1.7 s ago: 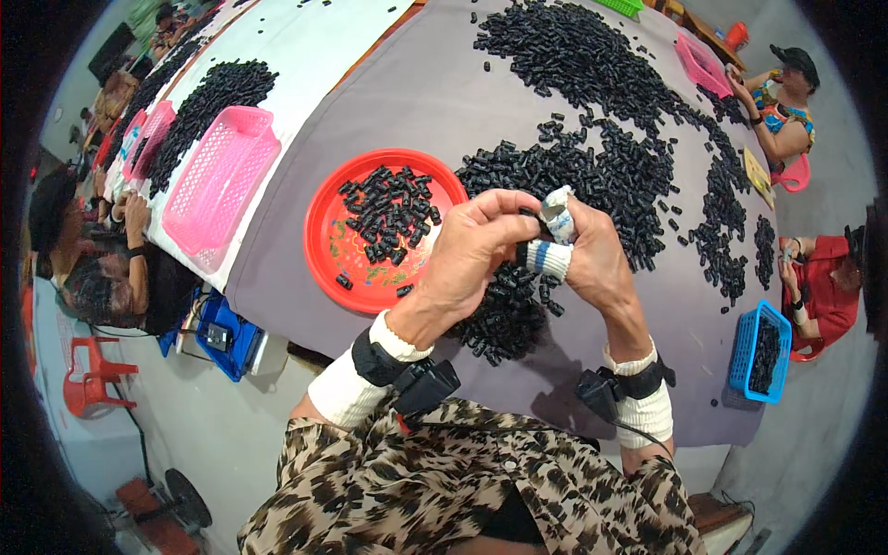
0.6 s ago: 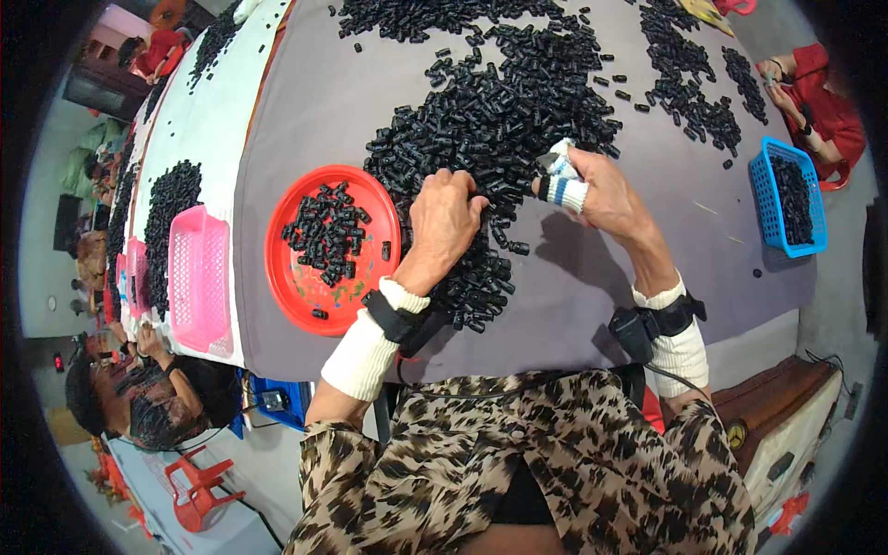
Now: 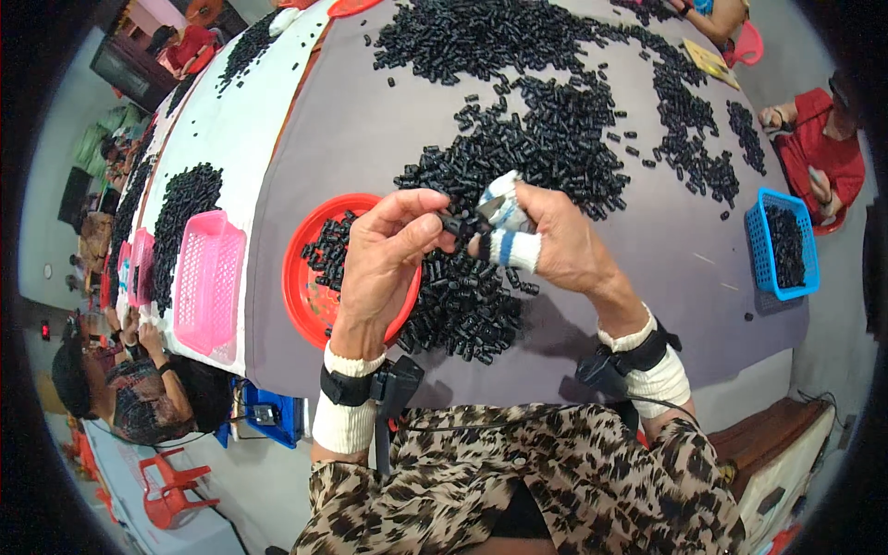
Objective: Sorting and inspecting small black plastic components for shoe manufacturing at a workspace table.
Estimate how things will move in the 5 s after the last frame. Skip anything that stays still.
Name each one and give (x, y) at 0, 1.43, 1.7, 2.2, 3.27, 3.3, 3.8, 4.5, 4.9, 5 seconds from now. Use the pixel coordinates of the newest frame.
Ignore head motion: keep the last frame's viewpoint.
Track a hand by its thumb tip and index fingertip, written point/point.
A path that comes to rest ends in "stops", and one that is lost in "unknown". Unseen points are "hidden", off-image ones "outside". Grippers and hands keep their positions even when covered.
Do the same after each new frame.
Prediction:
cloth-wrapped trimming knife: (502, 205) (459, 191) (461, 190) (470, 189) (450, 207) (450, 207) (449, 212) (455, 215) (463, 210) (463, 212)
small black plastic component: (451, 222) (430, 209) (424, 221) (428, 218) (422, 227) (422, 227) (424, 234) (434, 235) stops
left hand: (431, 216)/(438, 195) (405, 215)/(413, 185) (406, 216)/(416, 188) (406, 212)/(420, 184) (402, 226)/(417, 190) (403, 226)/(418, 190) (402, 228)/(418, 192) (419, 218)/(430, 189) (407, 226)/(428, 190) (407, 226)/(425, 188)
right hand: (473, 247)/(480, 222) (425, 247)/(444, 213) (425, 242)/(444, 209) (436, 234)/(455, 204) (430, 265)/(439, 226) (430, 265)/(439, 226) (428, 267)/(445, 229) (437, 255)/(452, 231) (442, 271)/(457, 234) (443, 272)/(458, 234)

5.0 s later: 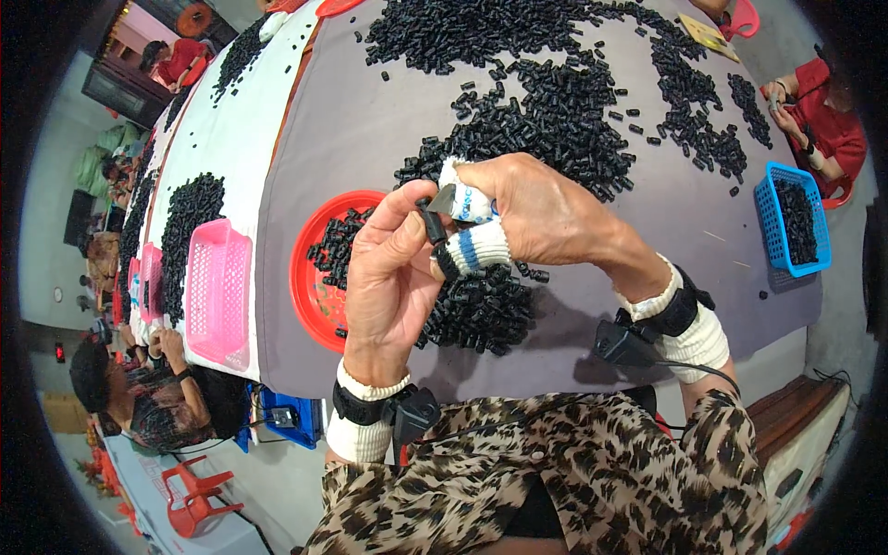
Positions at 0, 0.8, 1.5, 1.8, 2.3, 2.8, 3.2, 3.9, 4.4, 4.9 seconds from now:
cloth-wrapped trimming knife: (462, 200) (467, 210) (466, 208) (468, 212) (470, 204) (468, 214) (473, 206) (470, 216) stops
small black plastic component: (433, 223) (441, 223) (441, 232) (442, 236) (439, 229) (442, 237) (435, 228) (440, 234) stops
left hand: (405, 219)/(421, 179) (415, 222)/(432, 186) (414, 218)/(429, 194) (416, 220)/(430, 198) (414, 218)/(430, 194) (416, 220)/(430, 199) (411, 216)/(428, 190) (409, 228)/(423, 201) (412, 229)/(428, 203) (413, 226)/(432, 199)
right hand: (445, 264)/(459, 223) (448, 266)/(466, 227) (453, 258)/(478, 227) (449, 261)/(477, 229) (449, 259)/(475, 223) (456, 258)/(480, 231) stops

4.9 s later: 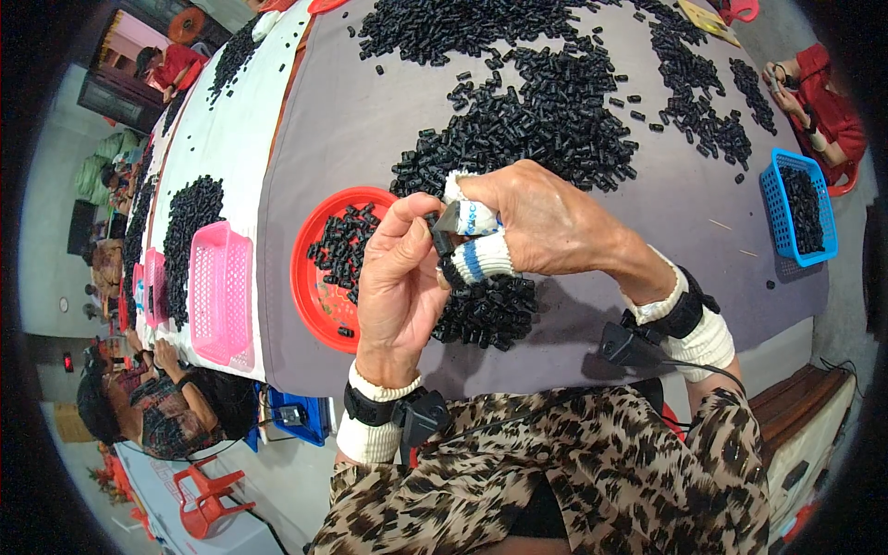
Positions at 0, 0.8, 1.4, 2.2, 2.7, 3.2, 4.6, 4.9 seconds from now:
cloth-wrapped trimming knife: (468, 215) (467, 204) (510, 167) (546, 181) (452, 184) (443, 157) (444, 191) (445, 193)
small black plastic component: hidden hidden hidden (513, 204) (395, 207) (403, 202) (414, 213) (418, 219)
left hand: (406, 225)/(426, 196) (433, 224)/(432, 192) (382, 239)/(382, 226) (507, 214)/(505, 206) (368, 212)/(377, 180) (379, 214)/(384, 186) (387, 214)/(399, 177) (389, 213)/(403, 178)
right hand: (460, 262)/(474, 228) (452, 257)/(468, 224) (494, 193)/(499, 187) (536, 206)/(547, 205) (427, 237)/(439, 212) (426, 203)/(430, 175) (424, 252)/(439, 208) (425, 257)/(444, 213)

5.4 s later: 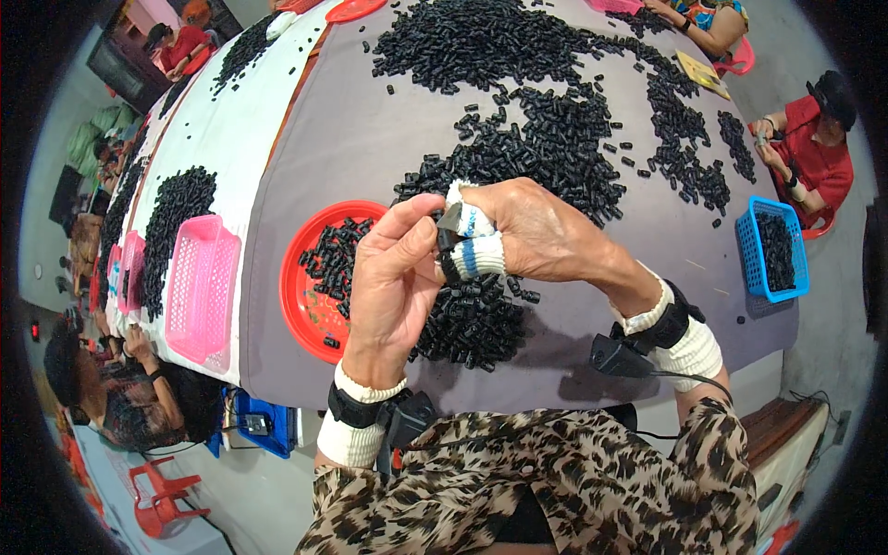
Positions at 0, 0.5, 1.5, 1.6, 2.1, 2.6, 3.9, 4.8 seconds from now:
cloth-wrapped trimming knife: (468, 218) (478, 208) (480, 222) (478, 225) (481, 219) (480, 223) (486, 221) (486, 228)
left hand: (420, 224)/(433, 197) (423, 222)/(439, 193) (429, 231)/(442, 203) (434, 228)/(442, 202) (429, 229)/(442, 198) (431, 232)/(441, 202) (431, 231)/(446, 201) (440, 237)/(446, 206)
right hand: (444, 267)/(460, 235) (452, 264)/(474, 239) (456, 276)/(473, 245) (456, 274)/(473, 247) (459, 272)/(481, 243) (458, 273)/(480, 241) (463, 271)/(488, 241) (475, 270)/(493, 244)

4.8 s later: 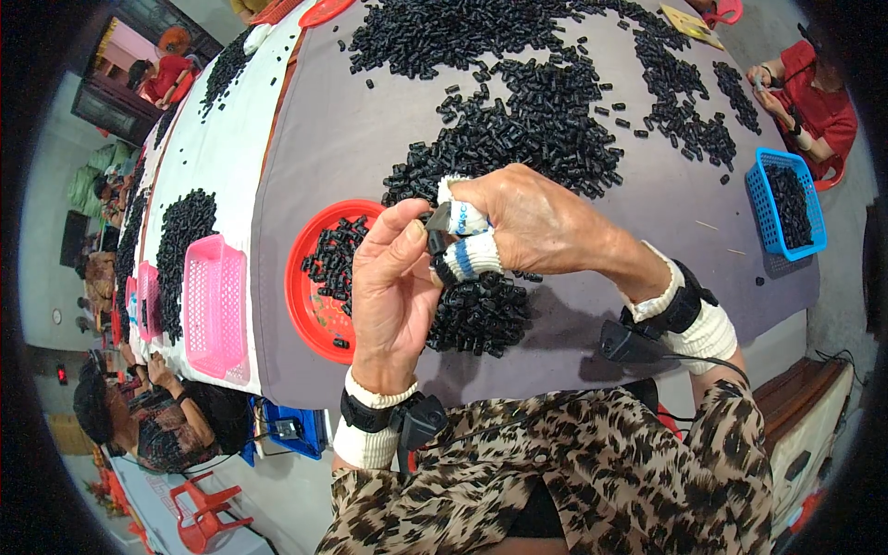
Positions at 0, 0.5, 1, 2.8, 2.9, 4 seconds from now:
cloth-wrapped trimming knife: (458, 216) (460, 199) (462, 199) (452, 220) (452, 219) (459, 218)
right hand: (448, 262)/(470, 232) (446, 259)/(452, 225) (452, 249)/(462, 224) (442, 269)/(457, 237) (443, 269)/(457, 238) (450, 267)/(466, 237)

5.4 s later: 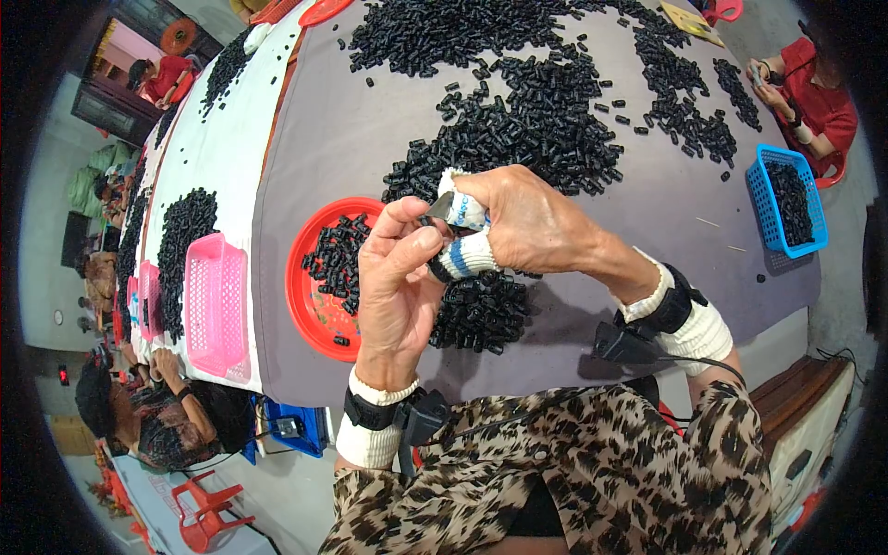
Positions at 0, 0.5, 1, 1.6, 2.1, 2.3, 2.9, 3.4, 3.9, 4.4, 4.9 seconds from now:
cloth-wrapped trimming knife: (458, 207) (463, 205) (456, 220) (458, 228) (514, 163) (527, 160) (534, 178) (436, 192) (377, 189) (391, 183) (440, 166)
small black plastic component: (431, 226) (433, 234) (435, 241) (438, 248) hidden hidden hidden hidden hidden hidden hidden
small black plastic component: hidden hidden hidden hidden hidden hidden hidden (374, 224) (347, 226) (356, 224) (395, 203)
left hand: (422, 231)/(419, 202) (403, 221)/(423, 197) (406, 228)/(423, 205) (412, 226)/(427, 207) (369, 243)/(369, 229) (478, 241)/(473, 227) (497, 243)/(497, 229) (347, 225)/(369, 197) (319, 227)/(340, 197) (324, 221)/(341, 202) (361, 202)/(377, 180)
right hand: (444, 264)/(457, 231) (445, 260)/(457, 229) (447, 268)/(464, 235) (448, 268)/(467, 239) (495, 194)/(512, 189) (512, 188)/(525, 188) (526, 206)/(536, 204) (421, 247)/(439, 214) (369, 253)/(389, 210) (371, 246)/(397, 211) (409, 227)/(427, 198)

